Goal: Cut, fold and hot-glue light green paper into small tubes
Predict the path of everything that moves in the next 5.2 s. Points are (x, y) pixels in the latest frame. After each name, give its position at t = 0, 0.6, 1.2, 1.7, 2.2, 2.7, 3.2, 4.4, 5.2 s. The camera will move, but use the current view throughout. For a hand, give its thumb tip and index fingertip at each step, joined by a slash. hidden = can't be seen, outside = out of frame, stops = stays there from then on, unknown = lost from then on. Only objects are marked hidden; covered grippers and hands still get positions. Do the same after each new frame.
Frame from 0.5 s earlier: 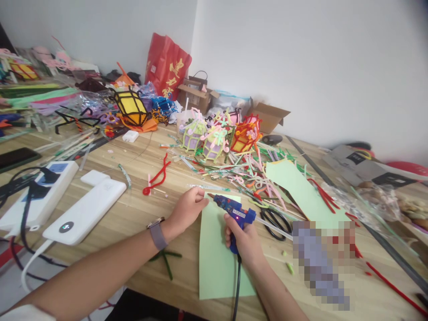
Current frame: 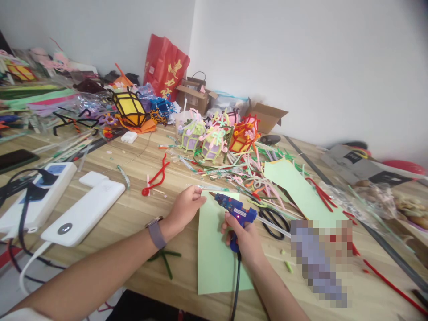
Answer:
left hand: (209, 196)/(205, 196) (209, 196)/(206, 196) (213, 198)/(209, 204) (211, 198)/(207, 204) (212, 197)/(207, 204) (212, 197)/(205, 204) (211, 197)/(208, 203) (214, 200)/(216, 200) (214, 201)/(215, 198)
right hand: (225, 210)/(225, 222) (223, 210)/(224, 223) (224, 210)/(224, 223) (223, 210)/(229, 231) (222, 210)/(231, 233) (222, 210)/(230, 232) (223, 209)/(229, 229) (223, 210)/(224, 225) (222, 211)/(230, 232)

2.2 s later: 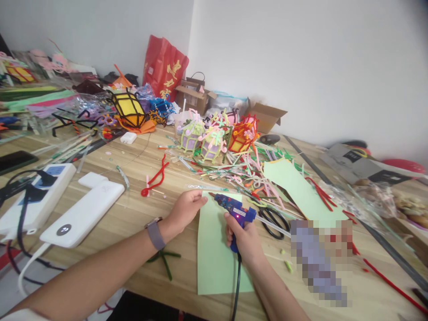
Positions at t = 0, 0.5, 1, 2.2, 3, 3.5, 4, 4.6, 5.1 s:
left hand: (212, 197)/(206, 204) (211, 197)/(205, 204) (210, 197)/(207, 203) (213, 200)/(215, 200) (213, 201)/(215, 198) (213, 200)/(215, 197) (215, 200)/(213, 192) (215, 201)/(216, 197) (214, 201)/(216, 196)
right hand: (222, 210)/(230, 233) (222, 210)/(229, 233) (223, 209)/(228, 229) (222, 211)/(223, 225) (222, 212)/(229, 232) (222, 211)/(230, 233) (223, 211)/(225, 225) (222, 210)/(227, 229) (223, 210)/(229, 232)

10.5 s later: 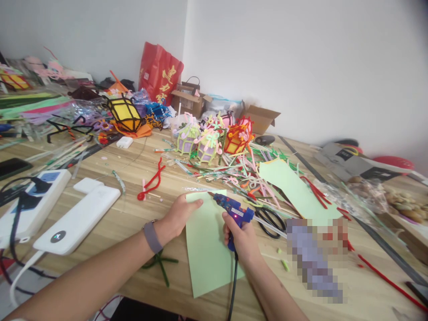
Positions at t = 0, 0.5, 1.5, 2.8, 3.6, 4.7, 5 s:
right hand: (221, 210)/(227, 232) (221, 211)/(227, 232) (222, 209)/(224, 222) (222, 209)/(228, 229) stops

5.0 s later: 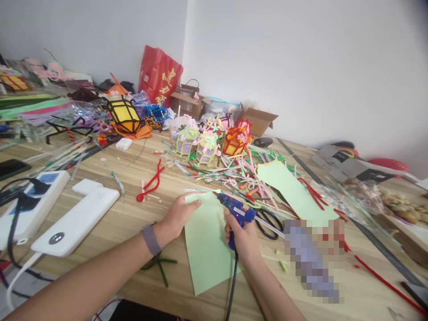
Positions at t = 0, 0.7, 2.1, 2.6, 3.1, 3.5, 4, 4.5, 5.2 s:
blue hot glue gun: (236, 210) (239, 209) (242, 219) stops
light green rectangular paper sheet: (209, 239) (207, 238) (192, 227) (201, 217) (217, 219) (218, 219) (211, 229) (217, 236) (230, 248)
right hand: (223, 209)/(229, 229) (224, 208)/(225, 219) (200, 261)/(185, 248) (213, 243)/(203, 241) (229, 215)/(233, 203) (231, 216)/(232, 199) (247, 300)/(216, 276) (250, 254)/(234, 256) (250, 243)/(248, 246)

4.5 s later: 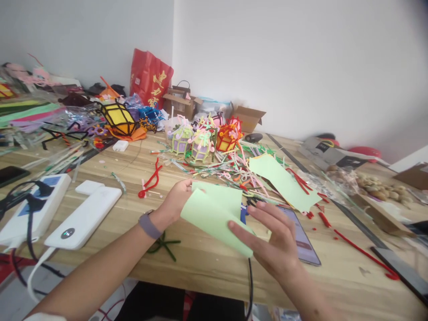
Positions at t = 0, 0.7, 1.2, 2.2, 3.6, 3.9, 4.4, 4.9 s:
light green rectangular paper sheet: (214, 217) (226, 226) (224, 228) (230, 245) (221, 242) (223, 240) stops
left hand: (210, 193)/(203, 188) (217, 202)/(209, 199) (217, 198)/(201, 193) (201, 217)/(203, 220) (186, 221)/(186, 217) (188, 224)/(194, 221) (189, 225)/(195, 226) (189, 225)/(197, 226)
right hand: (242, 227)/(228, 226) (243, 221)/(241, 223) (243, 224)/(240, 225) (255, 238)/(249, 237) (242, 232)/(237, 232) (241, 228)/(237, 232) (243, 229)/(237, 233) (244, 229)/(239, 232)

